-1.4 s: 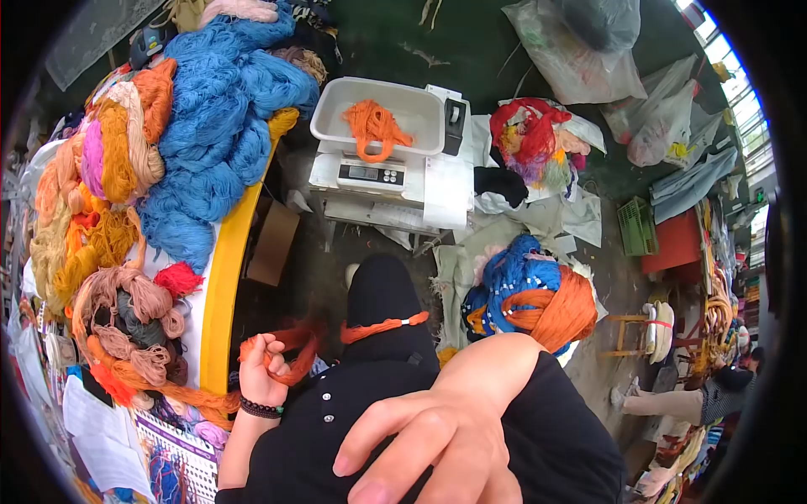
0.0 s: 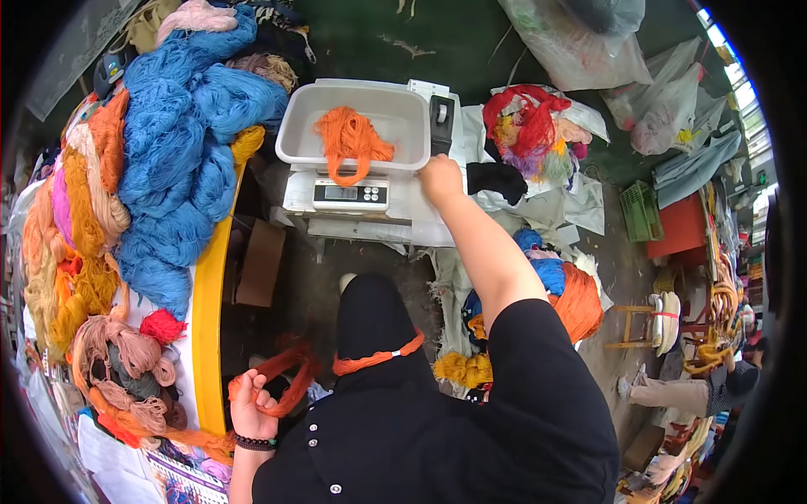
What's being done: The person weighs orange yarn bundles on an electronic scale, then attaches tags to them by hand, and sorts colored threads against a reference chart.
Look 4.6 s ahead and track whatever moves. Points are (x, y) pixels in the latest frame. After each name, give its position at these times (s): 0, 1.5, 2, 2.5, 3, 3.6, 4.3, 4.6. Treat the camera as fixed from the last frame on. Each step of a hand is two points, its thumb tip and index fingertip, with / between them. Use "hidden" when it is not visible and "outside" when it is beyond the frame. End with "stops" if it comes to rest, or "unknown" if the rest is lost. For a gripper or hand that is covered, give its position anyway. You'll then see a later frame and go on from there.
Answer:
large orange yarn hank: (284, 375) (234, 414) (227, 452) (227, 461) (216, 473) (231, 461) (220, 455) (231, 452)
small orange yarn bundle: (352, 139) (296, 317) (281, 434) (269, 453) (258, 471) (274, 474) (265, 453) (279, 439)
small white tag: hidden (235, 463) (230, 413) (253, 445) (272, 491) (259, 464) (262, 439) (268, 441)
left hand: (243, 375)/(251, 373) (236, 423)/(264, 414) (253, 449)/(268, 457) (252, 461)/(262, 459) (244, 477)/(256, 482) (244, 461)/(262, 467) (246, 454)/(255, 450) (261, 455)/(272, 456)
right hand: (425, 175)/(423, 175) (303, 463)/(241, 468) (278, 452)/(240, 417) (264, 462)/(253, 450) (278, 476)/(249, 483) (265, 468)/(255, 469) (265, 449)/(264, 442) (269, 451)/(268, 443)

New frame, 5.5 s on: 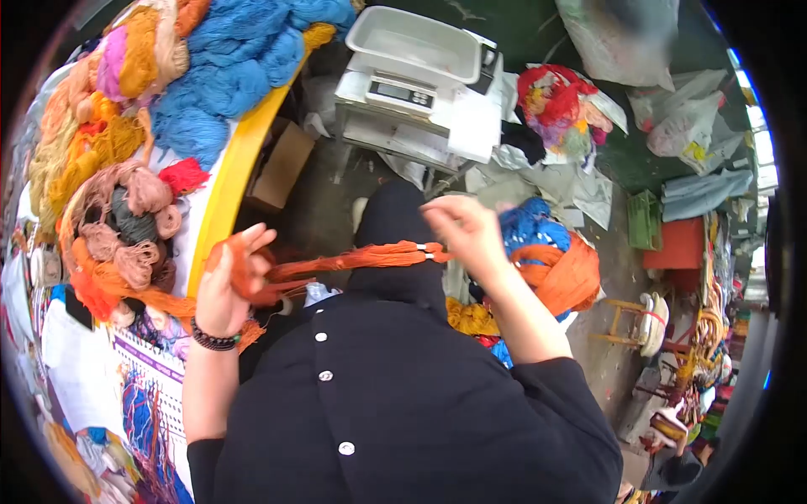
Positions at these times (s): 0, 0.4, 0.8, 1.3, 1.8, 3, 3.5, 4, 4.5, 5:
large orange yarn hank: (242, 271) (208, 250) (242, 239) (244, 249) (203, 279) (198, 287) (256, 230) (265, 231) (260, 246) (258, 205)
small orange yarn bundle: hidden hidden hidden hidden (275, 203) (639, 146) (493, 27) outside (410, 28) (420, 29)
left hand: (228, 245)/(256, 230) (200, 264)/(242, 212) (200, 240)/(248, 211) (218, 251)/(249, 226) (163, 259)/(171, 273) (79, 213)/(93, 201) (211, 215)/(235, 218) (231, 227)/(248, 230) (234, 224)/(256, 217) (280, 210)/(289, 183)
right hand: (436, 219)/(435, 213) (246, 280)/(250, 277) (255, 252)/(255, 246) (264, 242)/(262, 246) (351, 189)/(340, 200) (688, 125)/(676, 119) unknown

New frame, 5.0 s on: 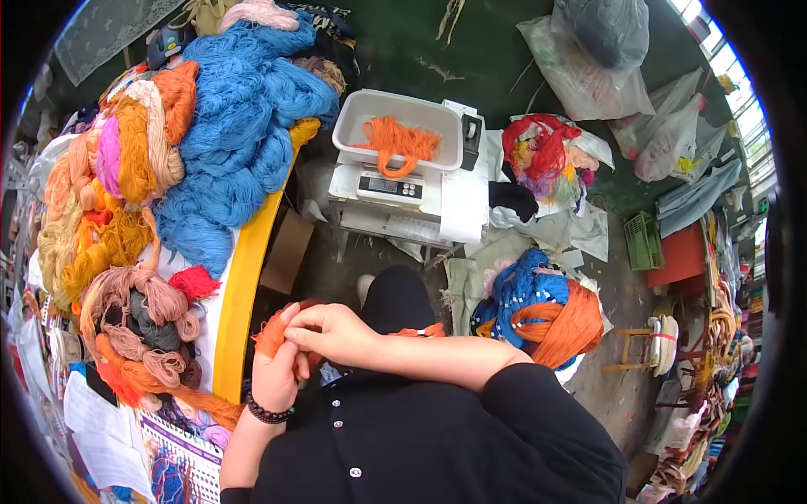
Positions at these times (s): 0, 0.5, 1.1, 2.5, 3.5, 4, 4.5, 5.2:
large orange yarn hank: (274, 335) (278, 348) (271, 347) (254, 389) (211, 404) (304, 359) (299, 356) (294, 353)
small orange yarn bundle: (398, 141) (398, 141) (382, 150) (320, 359) (605, 251) (558, 176) (467, 153) (395, 143)
left hand: (293, 338)/(296, 310) (294, 345)/(300, 321) (262, 344)/(273, 326) (253, 373)/(273, 371) (75, 361)/(75, 334) (233, 330)/(247, 331) unknown
right hand: (292, 335)/(290, 345) (305, 337)/(306, 345) (356, 197)/(358, 193) (324, 357)/(314, 360) (630, 229)/(627, 232) (670, 43)/(666, 60) unknown

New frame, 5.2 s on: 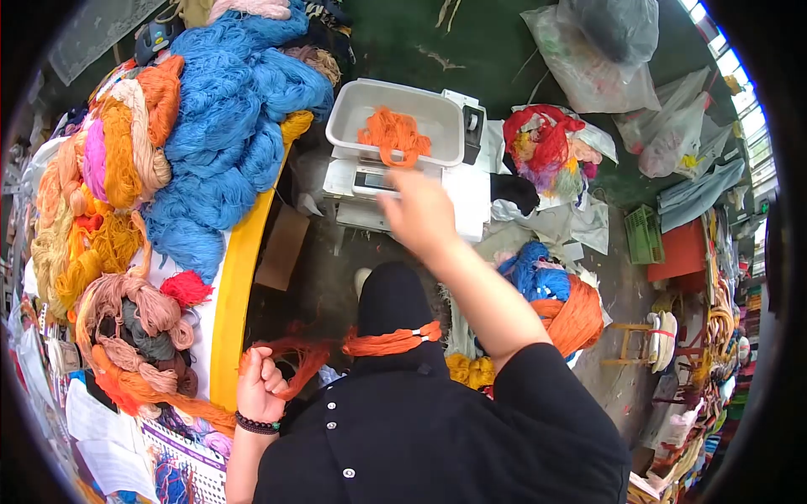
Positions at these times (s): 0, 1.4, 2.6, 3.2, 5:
large orange yarn hank: (290, 362) (277, 374) (272, 381) (269, 383) hidden
left hand: (251, 351)/(264, 353) (305, 374)/(304, 336) (293, 377)/(298, 349) (296, 376)/(298, 346) unknown
right hand: (387, 204)/(390, 184) (304, 371)/(304, 376) (298, 368)/(299, 375) (297, 373)/(299, 378) unknown

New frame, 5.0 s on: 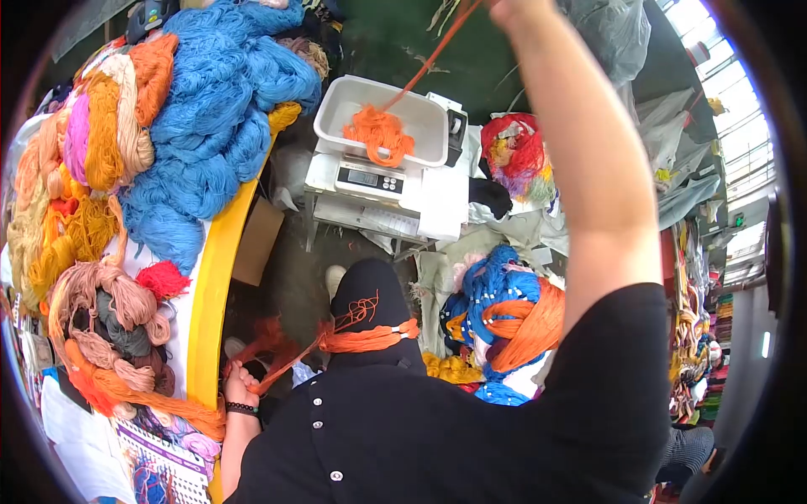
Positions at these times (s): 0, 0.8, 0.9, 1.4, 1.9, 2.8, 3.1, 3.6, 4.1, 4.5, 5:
large orange yarn hank: hidden (265, 351) (264, 351) (266, 357) (263, 350) (241, 376) (252, 400) (246, 415) (241, 421) (239, 439) (247, 428)
small orange yarn bundle: (380, 134) (380, 134) (380, 134) (380, 134) (380, 134) (331, 269) (306, 378) (297, 402) (285, 412) (302, 420) (310, 414)
small white tag: hidden hidden hidden hidden hidden (256, 459) (253, 372) (284, 414) (297, 446) (283, 413) (290, 403)

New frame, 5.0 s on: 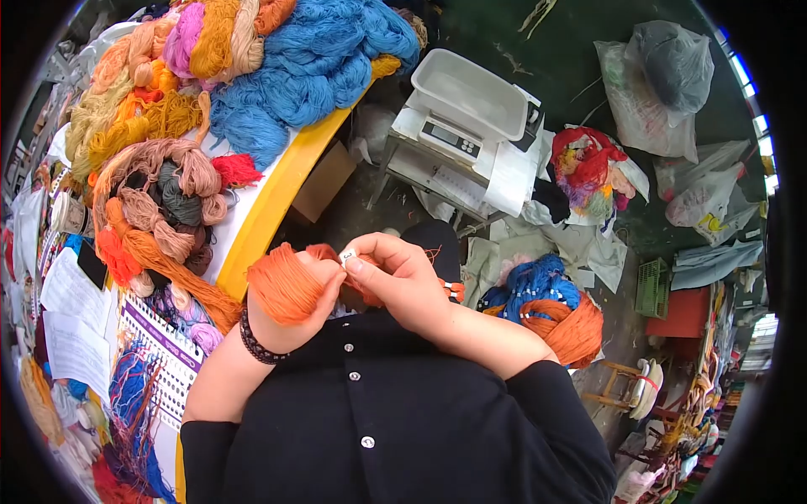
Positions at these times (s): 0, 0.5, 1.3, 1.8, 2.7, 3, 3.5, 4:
large orange yarn hank: (285, 283) (287, 251) (249, 267) (272, 269) (301, 244) (300, 249) (329, 257) (432, 227)
small orange yarn bundle: (359, 285) (340, 266) (441, 269) (432, 292) stops
small white tag: (348, 257) (350, 262) (383, 265) (464, 293) hidden hidden hidden hidden
left hand: (339, 275)/(339, 272) (331, 263)/(335, 273) (251, 254)/(268, 254) (258, 237)/(286, 230) (290, 255)/(310, 251) (280, 249)/(302, 245) (188, 243)/(197, 245) (98, 245)/(102, 233)
right hand: (353, 263)/(348, 262) (355, 269)/(350, 255) (547, 244)/(543, 239) (482, 258)/(482, 248) (302, 265)/(294, 258) (308, 258)/(298, 257) (415, 228)/(397, 220) (677, 187)/(672, 188)

